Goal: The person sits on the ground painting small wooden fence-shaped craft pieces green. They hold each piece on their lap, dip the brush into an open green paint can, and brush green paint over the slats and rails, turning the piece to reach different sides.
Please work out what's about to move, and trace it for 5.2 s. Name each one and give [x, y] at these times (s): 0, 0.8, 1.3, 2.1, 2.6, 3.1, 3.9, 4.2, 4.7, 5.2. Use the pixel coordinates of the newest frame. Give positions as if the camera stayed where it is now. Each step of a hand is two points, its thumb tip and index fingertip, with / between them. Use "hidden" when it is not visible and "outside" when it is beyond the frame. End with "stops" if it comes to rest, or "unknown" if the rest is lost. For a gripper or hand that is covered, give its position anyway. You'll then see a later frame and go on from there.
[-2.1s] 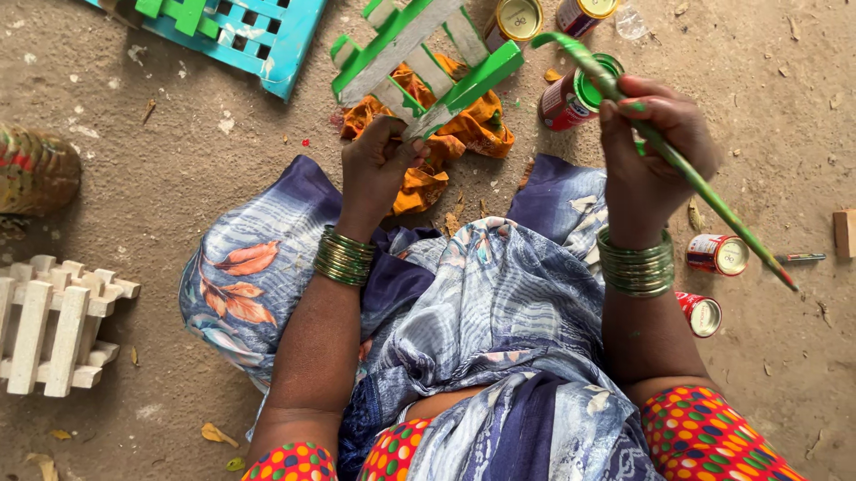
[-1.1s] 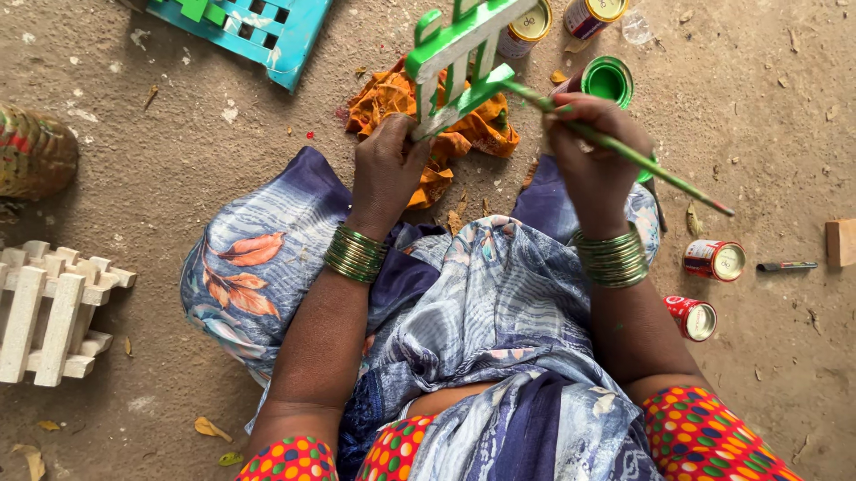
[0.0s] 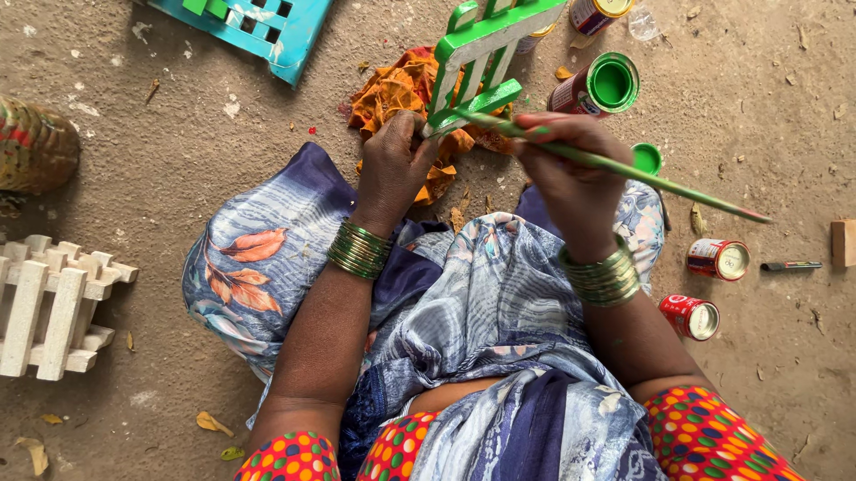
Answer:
green and white wooden fence piece: [481, 61] [453, 62] [435, 61] [418, 66] [428, 63] [434, 59] [431, 59] [430, 58] [430, 58] [466, 71]
long green paintbrush: [605, 163] [617, 155] [597, 158] [672, 118] [695, 135] [603, 150] [568, 183] [593, 171] [607, 174] [681, 137]
left hand: [440, 135]/[423, 130] [434, 134]/[422, 138] [429, 130]/[418, 135] [414, 130]/[405, 136] [425, 127]/[416, 134] [432, 125]/[421, 133] [428, 124]/[419, 132] [428, 125]/[419, 133] [426, 125]/[417, 133] [442, 142]/[431, 144]
right hand: [524, 145]/[539, 134] [547, 123]/[563, 117] [553, 125]/[567, 124] [639, 88]/[648, 86] [631, 108]/[655, 105] [544, 115]/[561, 112] [510, 146]/[527, 143] [525, 139]/[542, 136] [533, 142]/[550, 138] [613, 110]/[637, 104]

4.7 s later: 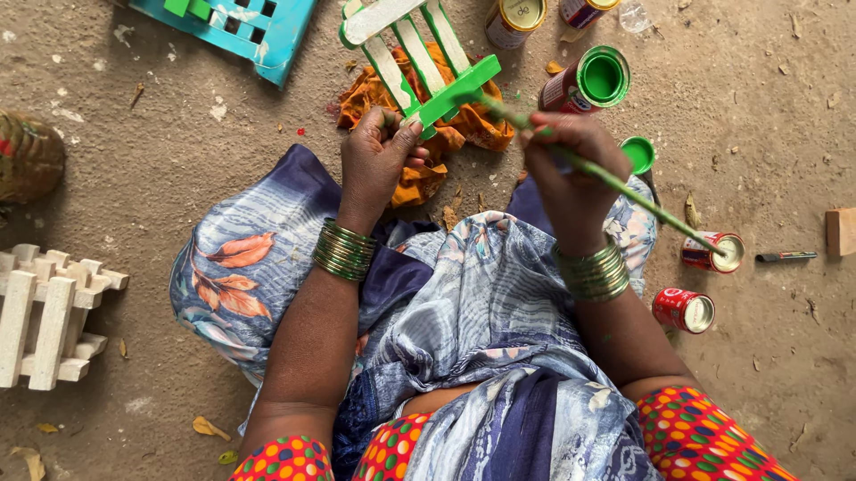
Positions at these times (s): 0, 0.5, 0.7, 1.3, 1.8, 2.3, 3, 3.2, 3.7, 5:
green and white wooden fence piece: [419, 56] [455, 69] [467, 79] [462, 81] [444, 78] [447, 81] [448, 76] stops
long green paintbrush: [597, 171] [670, 133] [688, 138] [688, 111] [655, 114] [680, 106] [654, 80] [627, 69] [611, 68] [688, 78]
left hand: [416, 124]/[407, 132] [432, 141]/[421, 143] [439, 150]/[428, 148] [438, 150]/[426, 152] [426, 144]/[414, 152] [426, 145]/[416, 152] [427, 139]/[418, 145] stops
right hand: [523, 140]/[540, 136] [602, 106]/[626, 100] [608, 118]/[633, 109] [622, 86]/[647, 79] [625, 90]/[637, 87] [649, 78]/[659, 77] [583, 57]/[608, 52] [557, 52]/[580, 43] [547, 51]/[566, 43] [585, 91]/[600, 75]

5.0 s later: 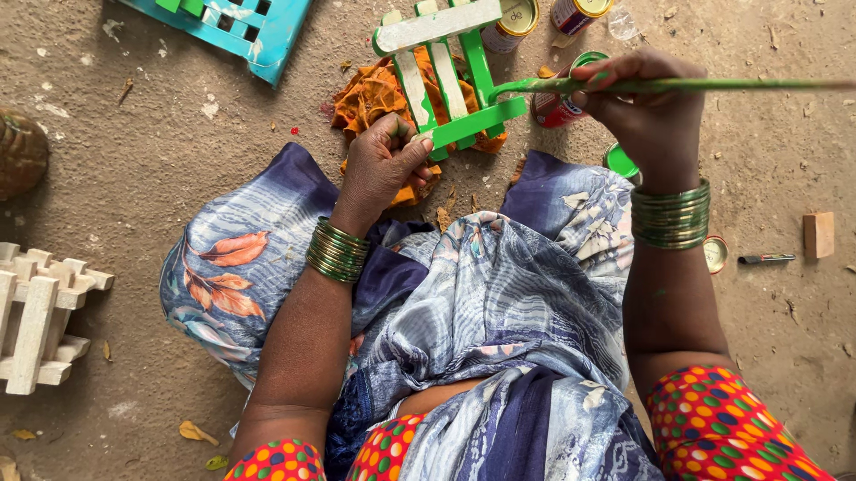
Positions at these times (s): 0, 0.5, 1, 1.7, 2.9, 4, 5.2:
long green paintbrush: [675, 84] [643, 81] [660, 72] [676, 83] [575, 127] [673, 106] [712, 117]
left hand: [427, 141]/[417, 144] [428, 144]/[416, 145] [428, 145]/[415, 146] [431, 148]/[419, 149] [434, 147]/[423, 149] [430, 139]/[418, 145] [407, 133]/[406, 144]
right hand: [576, 95]/[590, 80] [560, 69]/[580, 59] [564, 82]/[584, 71] [578, 91]/[598, 84] [514, 93]/[533, 92] [603, 66]/[623, 68] [672, 80]/[686, 79]

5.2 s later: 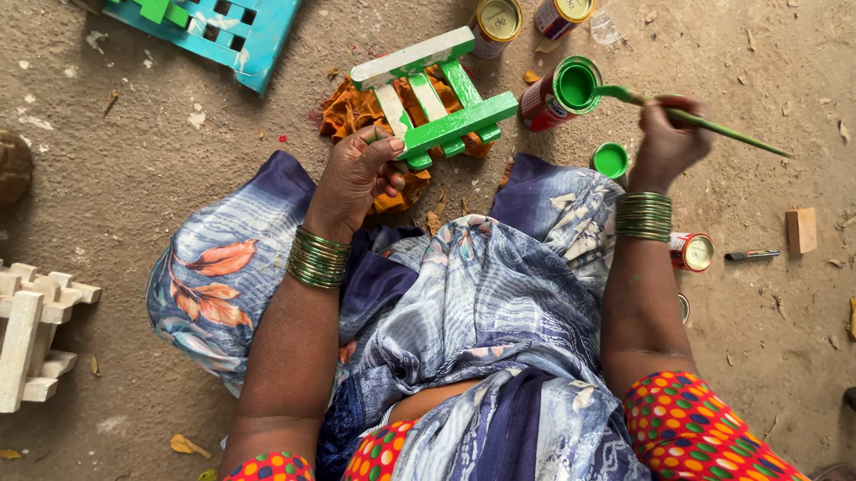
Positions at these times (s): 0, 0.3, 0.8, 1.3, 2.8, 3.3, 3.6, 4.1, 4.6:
long green paintbrush: [693, 119] [691, 97] [566, 118] [547, 127] [543, 131] [571, 118] [515, 134] [613, 100] [643, 106]
left hand: [395, 140]/[394, 150] [398, 143]/[397, 154] [405, 143]/[400, 154] [403, 142]/[401, 153] [414, 139]/[411, 150] [416, 139]/[413, 150] [415, 140]/[412, 149] [416, 139]/[413, 150] [402, 146]/[398, 153]
right hand: [652, 84]/[666, 83] [653, 74]/[669, 73] [517, 102]/[524, 97] [489, 109]/[496, 102] [489, 107]/[491, 100] [514, 94]/[517, 87] [454, 115]/[458, 107] [546, 70]/[552, 74] [610, 80]/[618, 78]

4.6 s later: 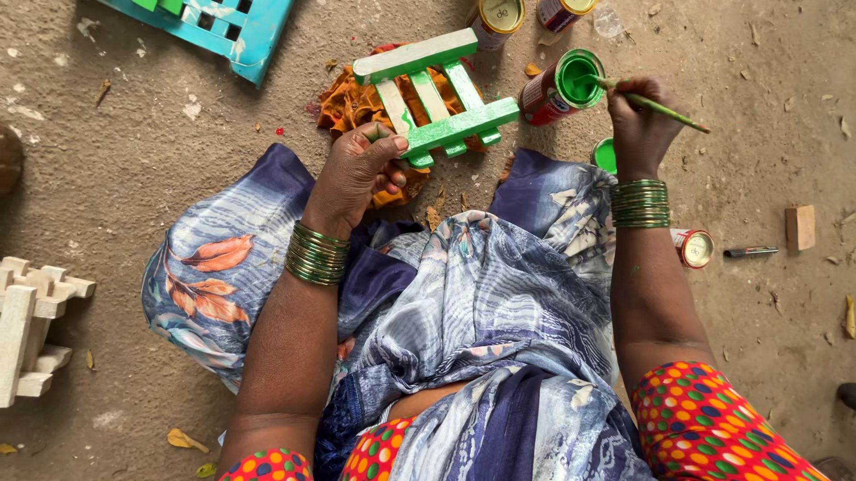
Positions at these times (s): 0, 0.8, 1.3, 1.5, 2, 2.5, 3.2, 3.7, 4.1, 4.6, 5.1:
green and white wooden fence piece: [429, 98] [443, 102] [452, 106] [453, 107] [450, 104] [450, 104] [446, 102] [440, 85] [442, 82] [425, 77] [419, 74]
long green paintbrush: [643, 102] [697, 92] [524, 135] [507, 139] [516, 139] [504, 140] [584, 124] [577, 129] [558, 149] [689, 102] [649, 99]
left hand: [401, 141]/[397, 147] [416, 139]/[414, 149] [427, 140]/[426, 148] [429, 141]/[427, 150] [424, 139]/[422, 148] [423, 140]/[419, 148] [417, 141]/[413, 150] [422, 145]/[411, 150] [426, 146]/[413, 150] [412, 146]/[399, 149] [408, 143]/[394, 147]
right hand: [610, 75]/[618, 74] [637, 57]/[649, 59] [467, 127]/[472, 121] [466, 133]/[466, 124] [470, 130]/[472, 123] [453, 131]/[453, 123] [540, 112]/[543, 108] [525, 108]/[541, 104] [513, 132]/[520, 127] [643, 79]/[653, 76] [609, 76]/[615, 73]

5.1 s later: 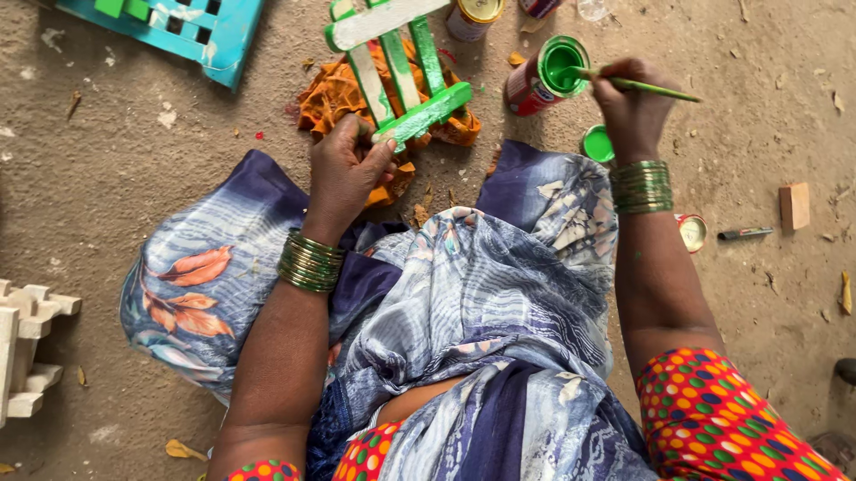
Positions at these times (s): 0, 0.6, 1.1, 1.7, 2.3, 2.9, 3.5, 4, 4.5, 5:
green and white wooden fence piece: [399, 69] [411, 68] [422, 72] [416, 66] [420, 67] [418, 66] [423, 65] stops
long green paintbrush: [633, 84] [682, 76] [570, 88] [596, 137] [540, 127] [563, 120] [616, 101] [581, 121] [594, 117] [539, 129]
left hand: [391, 141]/[377, 145] [399, 140]/[385, 142] [408, 143]/[395, 146] stops
right hand: [591, 62]/[597, 59] [629, 63]/[643, 59] [501, 70]/[511, 65] [517, 127]/[526, 121] [495, 98]/[507, 96] [498, 97]/[511, 93] [527, 105]/[536, 97] [507, 111]/[519, 108] [518, 103]/[530, 102] [471, 109]/[486, 103]

